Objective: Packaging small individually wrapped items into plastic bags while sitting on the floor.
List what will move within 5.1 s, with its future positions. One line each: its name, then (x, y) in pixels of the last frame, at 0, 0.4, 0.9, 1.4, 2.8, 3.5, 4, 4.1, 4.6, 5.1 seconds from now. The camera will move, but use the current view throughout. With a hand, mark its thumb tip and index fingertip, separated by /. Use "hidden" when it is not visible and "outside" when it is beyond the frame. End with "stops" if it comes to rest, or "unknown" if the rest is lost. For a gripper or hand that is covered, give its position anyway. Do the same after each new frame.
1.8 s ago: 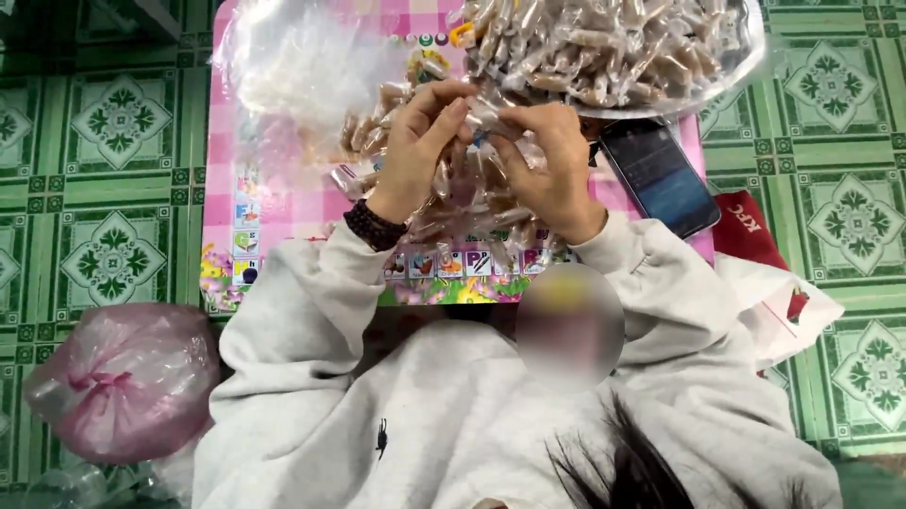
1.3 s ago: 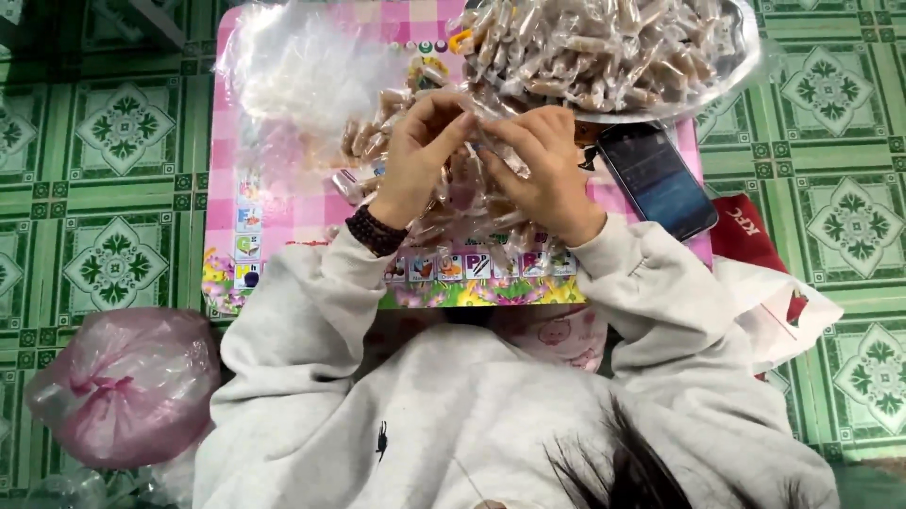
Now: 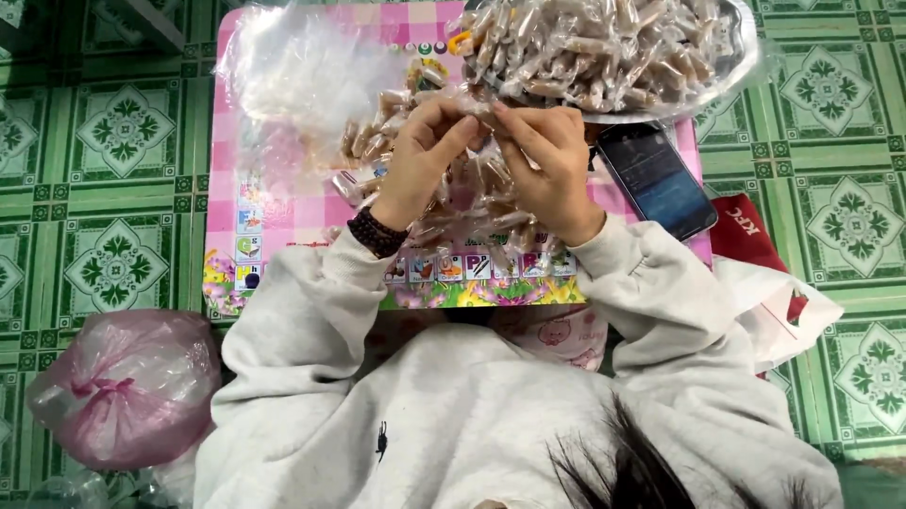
brown candy in clear plastic wrapper: (480, 112) (468, 117) (472, 116) (484, 122) (481, 120) (481, 120) (477, 132) (478, 132) (482, 125) (475, 128)
left hand: (469, 126)/(475, 116) (472, 133)/(476, 138) (473, 141)/(478, 137) (479, 148)/(481, 145) (452, 114)/(468, 113) (474, 126)/(484, 120) (456, 115)/(470, 124) (453, 113)/(469, 122) (461, 116)/(472, 113) (486, 142)/(487, 116)
right hand: (499, 140)/(492, 107) (490, 149)/(479, 125) (489, 138)/(484, 126) (504, 140)/(505, 112) (505, 158)/(489, 145) (511, 130)/(505, 127) (504, 165)/(484, 163) (494, 162)/(481, 156) (499, 139)/(495, 127) (494, 143)/(495, 128)

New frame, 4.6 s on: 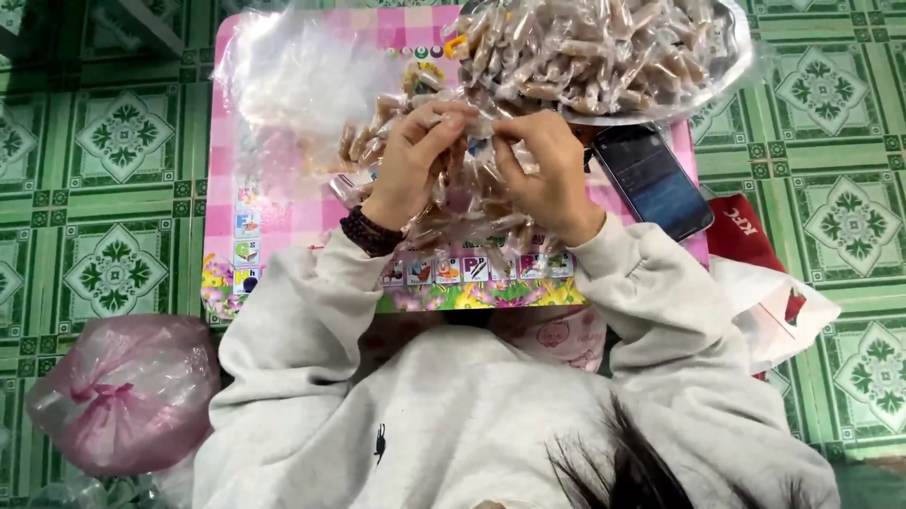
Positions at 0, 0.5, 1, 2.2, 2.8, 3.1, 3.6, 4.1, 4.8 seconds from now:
left hand: (458, 115)/(469, 113) (483, 141)/(484, 115) (486, 151)/(490, 133) (482, 130)/(485, 121) (480, 155)/(488, 139) (475, 138)/(483, 130) (467, 137)/(478, 136) stops
right hand: (496, 138)/(492, 126) (491, 142)/(492, 127) (509, 127)/(493, 139) (506, 143)/(510, 129) (513, 122)/(516, 106) (493, 136)/(494, 123) (489, 142)/(500, 118) (510, 126)/(503, 122) (512, 120)/(516, 105)

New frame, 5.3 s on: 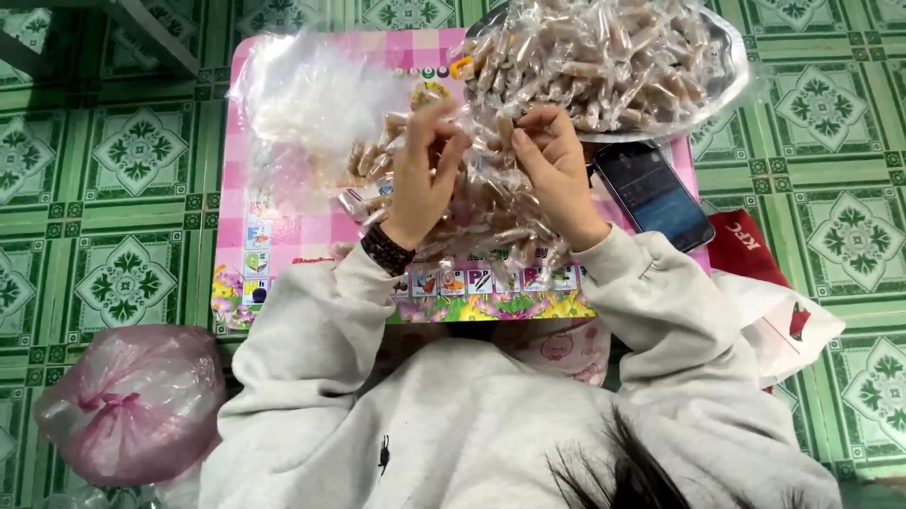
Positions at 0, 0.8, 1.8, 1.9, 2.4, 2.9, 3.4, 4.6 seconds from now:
brown candy in clear plastic wrapper: (504, 131) (508, 128) (509, 127) (507, 128) (502, 134) (493, 140) (489, 135) (479, 143)
left hand: (458, 132)/(452, 100) (446, 155)/(468, 113) (441, 128)/(437, 127) (442, 143)/(427, 139) (490, 171)/(507, 144) (483, 163)/(492, 111) (460, 164)/(463, 93) (252, 77)/(256, 22)
right hand: (521, 131)/(526, 120) (526, 129)/(532, 120) (529, 135)/(548, 125) (532, 131)/(546, 121) (523, 139)/(504, 150) (497, 156)/(498, 108) (519, 160)/(506, 99) (519, 150)/(505, 141)

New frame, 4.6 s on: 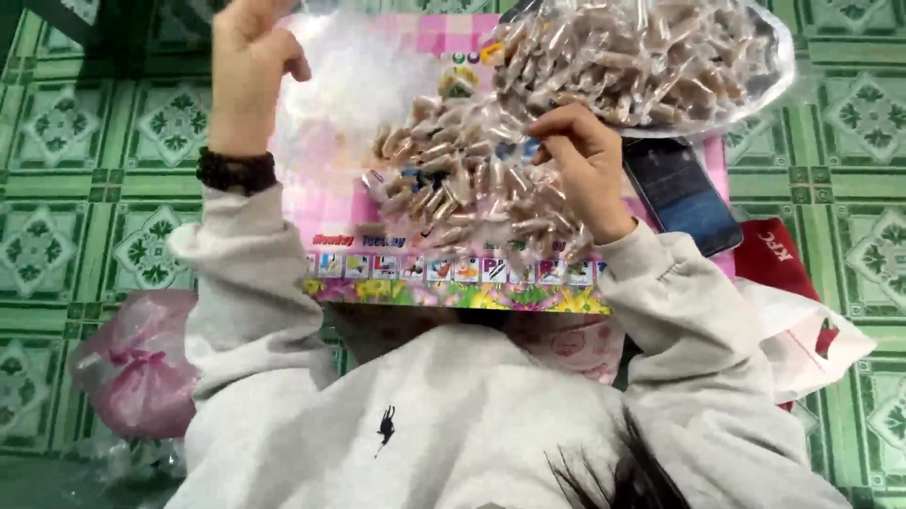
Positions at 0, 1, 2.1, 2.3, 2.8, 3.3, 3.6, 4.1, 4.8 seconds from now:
left hand: (291, 48)/outside (474, 131)/(447, 132) (494, 131)/(491, 128) (507, 118)/(508, 111) (483, 114)/(486, 110) (502, 121)/(512, 91) (496, 112)/(505, 103) (478, 102)/(477, 137) (491, 107)/(494, 117)
right hand: (547, 139)/(534, 129) (544, 140)/(524, 136) (511, 177)/(516, 125) (526, 147)/(532, 107) (511, 160)/(526, 118) (515, 149)/(526, 116) (514, 148)/(529, 119) (524, 149)/(528, 126) (531, 145)/(533, 128)

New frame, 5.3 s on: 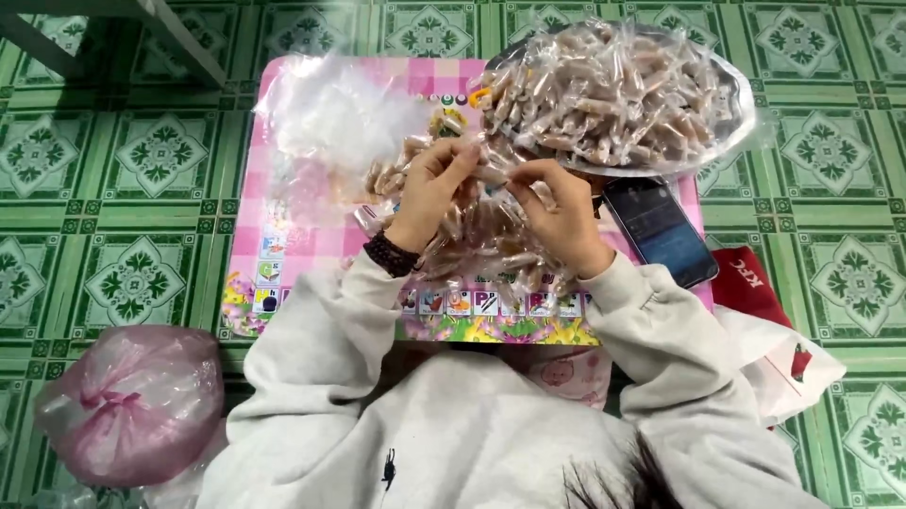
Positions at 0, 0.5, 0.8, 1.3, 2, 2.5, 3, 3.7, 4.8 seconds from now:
left hand: (474, 147)/(482, 158) (477, 155)/(474, 179) (474, 147)/(466, 205) (466, 137)/(462, 199) (466, 139)/(462, 195) (461, 149)/(470, 201) (457, 146)/(467, 206) (454, 134)/(461, 202) (471, 146)/(463, 207)
right hand: (507, 183)/(508, 172) (515, 179)/(508, 184) (520, 183)/(515, 175) (526, 168)/(526, 170) (517, 166)/(524, 158) (537, 167)/(531, 149) (520, 176)/(520, 164) (519, 177)/(518, 177) (535, 167)/(538, 170)

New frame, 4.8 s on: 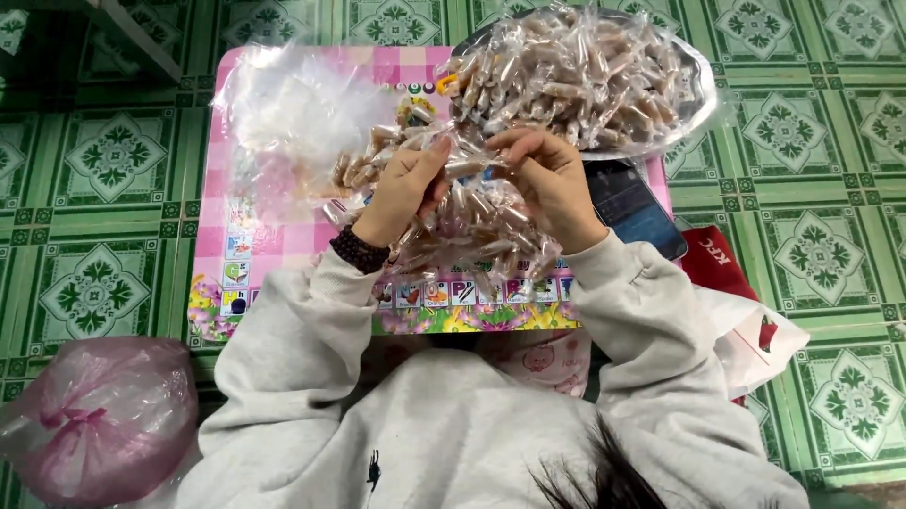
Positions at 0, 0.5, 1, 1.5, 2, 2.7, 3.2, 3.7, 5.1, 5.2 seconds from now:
left hand: (442, 137)/(437, 199) (439, 134)/(434, 196) (435, 134)/(432, 198) (435, 132)/(435, 195) (439, 148)/(433, 192) (474, 162)/(462, 177) (475, 165)/(465, 161) (485, 174)/(474, 153) (451, 165)/(459, 162) (450, 161)/(457, 158)
right hand: (508, 155)/(511, 159) (489, 164)/(490, 159) (492, 161)/(492, 153) (505, 161)/(523, 144) (517, 151)/(528, 142) (503, 149)/(494, 151) (494, 155)/(493, 141) (487, 160)/(495, 146) (468, 183)/(491, 172) (471, 182)/(489, 170)

